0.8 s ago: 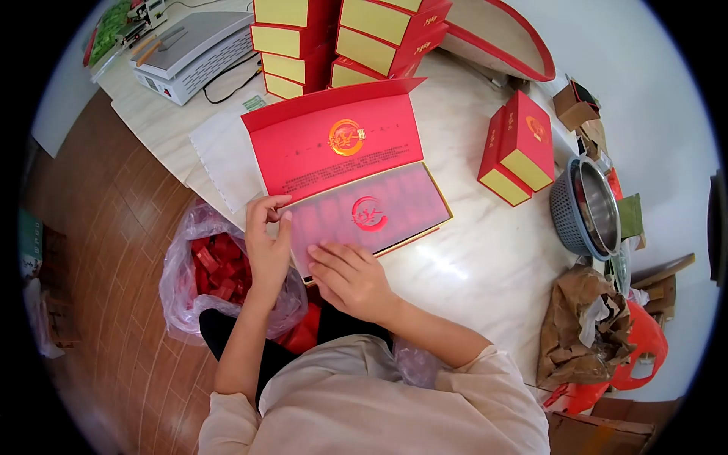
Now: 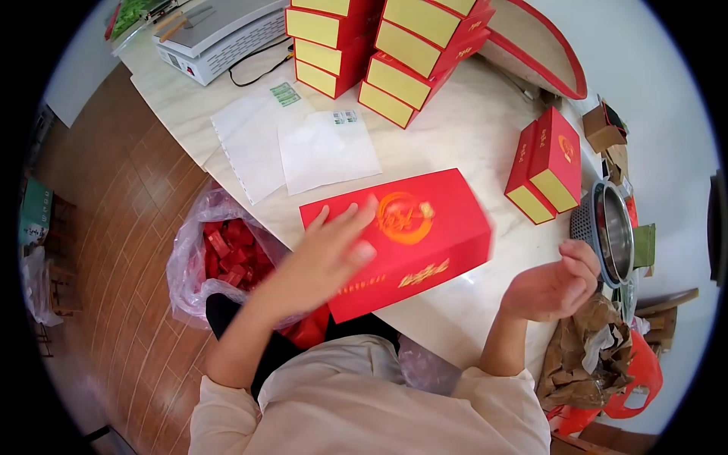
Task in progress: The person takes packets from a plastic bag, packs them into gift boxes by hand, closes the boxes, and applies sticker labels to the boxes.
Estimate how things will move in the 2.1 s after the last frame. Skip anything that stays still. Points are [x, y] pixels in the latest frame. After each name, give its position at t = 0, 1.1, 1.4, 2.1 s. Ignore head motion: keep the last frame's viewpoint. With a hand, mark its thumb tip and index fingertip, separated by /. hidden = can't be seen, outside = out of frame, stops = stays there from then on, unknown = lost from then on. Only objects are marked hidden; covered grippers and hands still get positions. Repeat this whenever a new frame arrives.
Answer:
red gift box with gold emblem: [396, 242] [385, 228] stops
small printed sticker label: [345, 116] [345, 116] [348, 115] [366, 100]
left hand: [380, 266]/[376, 210] [345, 134]/[323, 114] [341, 133]/[339, 117] [328, 119]/[329, 112]
right hand: [576, 282]/[562, 260] [368, 109]/[362, 103] [357, 114]/[348, 104] [357, 103]/[357, 100]

